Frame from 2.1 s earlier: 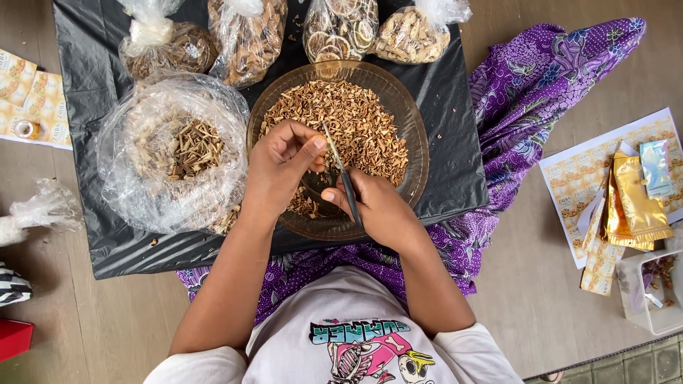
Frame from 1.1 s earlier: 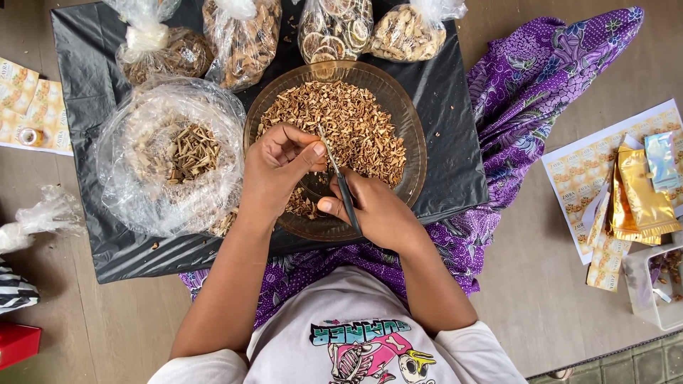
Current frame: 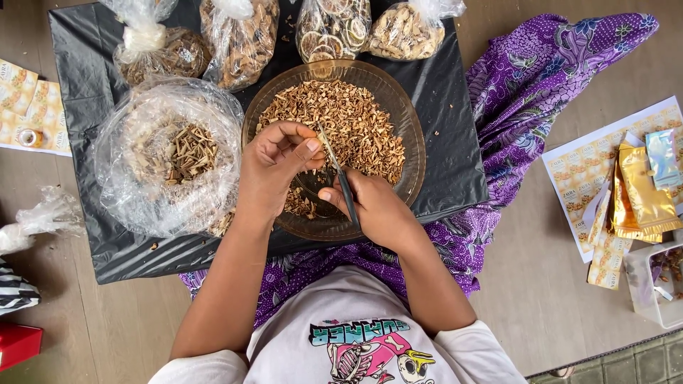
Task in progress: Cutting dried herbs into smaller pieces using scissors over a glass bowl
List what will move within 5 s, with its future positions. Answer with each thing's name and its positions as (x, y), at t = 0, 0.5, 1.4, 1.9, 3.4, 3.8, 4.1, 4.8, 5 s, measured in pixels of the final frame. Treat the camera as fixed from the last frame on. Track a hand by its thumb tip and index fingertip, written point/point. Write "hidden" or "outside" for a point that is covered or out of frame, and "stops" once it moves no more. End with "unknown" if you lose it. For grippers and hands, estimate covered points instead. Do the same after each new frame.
right hand: (328, 191)/(343, 200) (321, 202)/(335, 194) (320, 198)/(333, 197) (324, 199)/(335, 199) (321, 201)/(336, 201) (319, 204)/(332, 198) (322, 196)/(337, 202) stops

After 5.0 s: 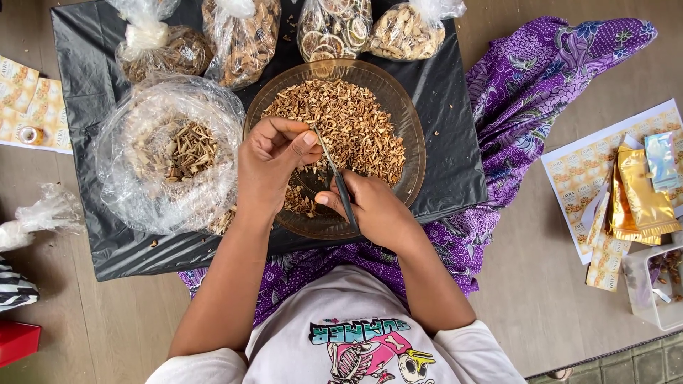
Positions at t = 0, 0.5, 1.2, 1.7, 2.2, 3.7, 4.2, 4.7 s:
dried herb piece: (315, 134) (318, 143) (322, 146) (323, 146) (321, 144) hidden hidden hidden
left hand: (311, 136)/(303, 130) (315, 145)/(317, 144) (319, 151)/(320, 152) (317, 149)/(317, 152) (316, 147)/(315, 149) (172, 145)/(182, 138) (187, 135)/(187, 133) (268, 141)/(276, 123)
right hand: (322, 194)/(338, 202) (318, 202)/(334, 202) (320, 205)/(333, 199) (322, 203)/(335, 200) (322, 201)/(335, 201) (320, 190)/(332, 192) (318, 195)/(330, 195) (317, 207)/(328, 192)

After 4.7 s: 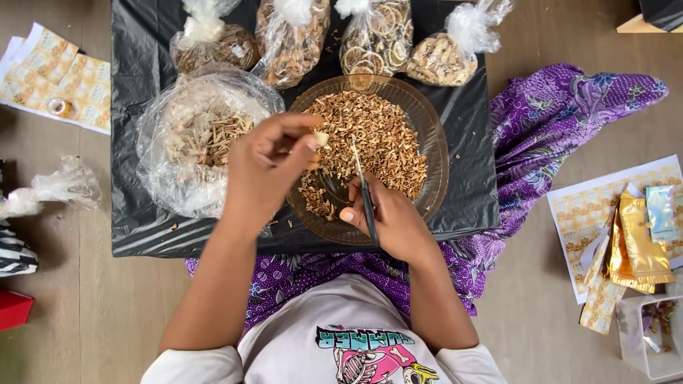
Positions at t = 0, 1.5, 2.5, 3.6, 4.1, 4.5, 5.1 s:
dried herb piece: (320, 139) (358, 149) (358, 150) (355, 146) stops
left hand: (307, 141)/(317, 124) (354, 153)/(349, 148) (355, 154)/(349, 147) (353, 148)/(347, 141) (351, 146)/(347, 141) stops
right hand: (342, 210)/(352, 197) (348, 203)/(360, 197) (351, 198)/(362, 202) (349, 199)/(359, 201) (348, 199)/(360, 203) (348, 197)/(361, 205) (346, 203)/(357, 201)

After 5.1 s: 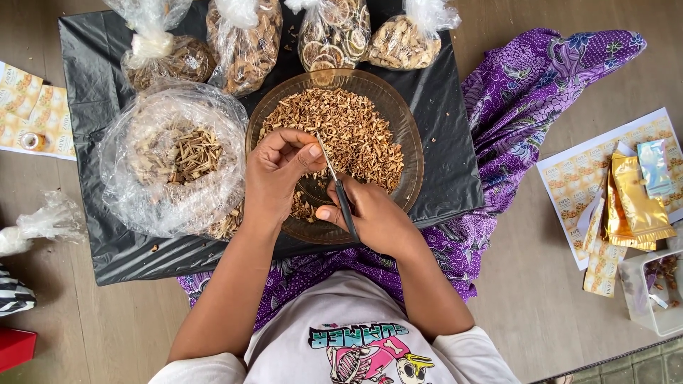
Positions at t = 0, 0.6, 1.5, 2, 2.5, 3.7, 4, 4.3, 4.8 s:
black-handled scissors: (337, 182) (338, 183) (336, 182) (337, 180) (350, 174) (361, 171) (338, 178) stops
dried herb piece: (320, 147) (320, 150) (316, 148) (319, 150) (335, 162) (332, 154) (320, 148) (323, 152) (318, 146)
left hand: (316, 147)/(312, 142) (319, 150)/(319, 146) (318, 155)/(313, 149) (317, 152)/(314, 145) (330, 164)/(332, 155) (327, 160)/(329, 145) (316, 148)/(308, 130) (323, 154)/(311, 139) (314, 147)/(299, 140)
right hand: (320, 206)/(333, 203) (323, 201)/(336, 206) (314, 209)/(339, 179) (317, 206)/(335, 188) (329, 189)/(338, 180) (337, 181)/(345, 181) (318, 204)/(335, 190) (315, 206)/(334, 192) (325, 199)/(341, 207)

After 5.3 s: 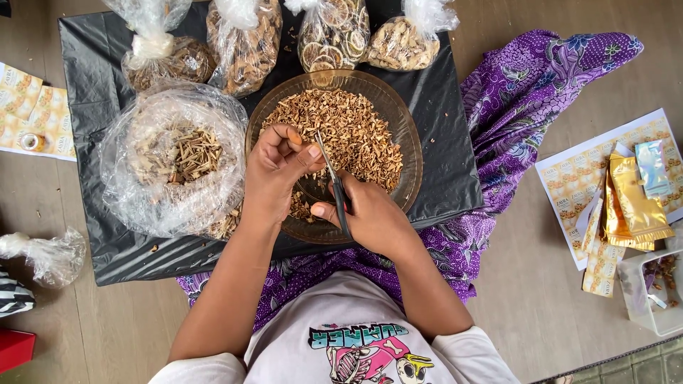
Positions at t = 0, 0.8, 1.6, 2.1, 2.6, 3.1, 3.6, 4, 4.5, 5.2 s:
dried herb piece: hidden hidden hidden hidden hidden hidden (285, 144) (326, 154) (319, 151) (320, 150)
left hand: (314, 148)/(298, 145) (314, 147)/(302, 146) (316, 146)/(311, 138) (312, 143)/(308, 122) (185, 149)/(193, 141) (190, 138)/(191, 136) (273, 134)/(274, 132) (325, 156)/(322, 154) (321, 154)/(319, 150) (318, 153)/(318, 152)
right hand: (317, 206)/(336, 201) (322, 199)/(340, 204) (321, 200)/(341, 201) (321, 194)/(340, 199) (321, 195)/(333, 200) (319, 199)/(330, 201) (311, 210)/(323, 192) (314, 204)/(337, 175) (312, 213)/(337, 181) (318, 210)/(334, 192)

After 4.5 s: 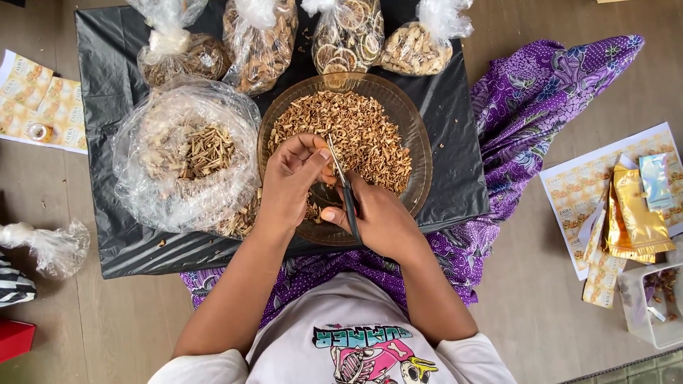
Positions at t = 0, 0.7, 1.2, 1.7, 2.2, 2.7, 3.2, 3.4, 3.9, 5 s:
dried herb piece: hidden hidden hidden hidden hidden hidden (211, 130) (215, 125) (317, 143) (326, 150)
left hand: (331, 154)/(328, 150) (328, 152)/(328, 152) (328, 151)/(328, 153) (323, 147)/(323, 148) (250, 136)/(252, 127) (220, 138)/(220, 136) (200, 140)/(201, 133) (205, 136)/(204, 130) (309, 147)/(309, 129) (327, 153)/(314, 129)
right hand: (321, 212)/(345, 181) (327, 210)/(342, 192) (332, 203)/(347, 206) (332, 202)/(347, 206) (332, 197)/(344, 195) (330, 196)/(339, 194) (330, 196)/(339, 194) (328, 198)/(338, 195) (322, 210)/(336, 191) (328, 205)/(345, 208)

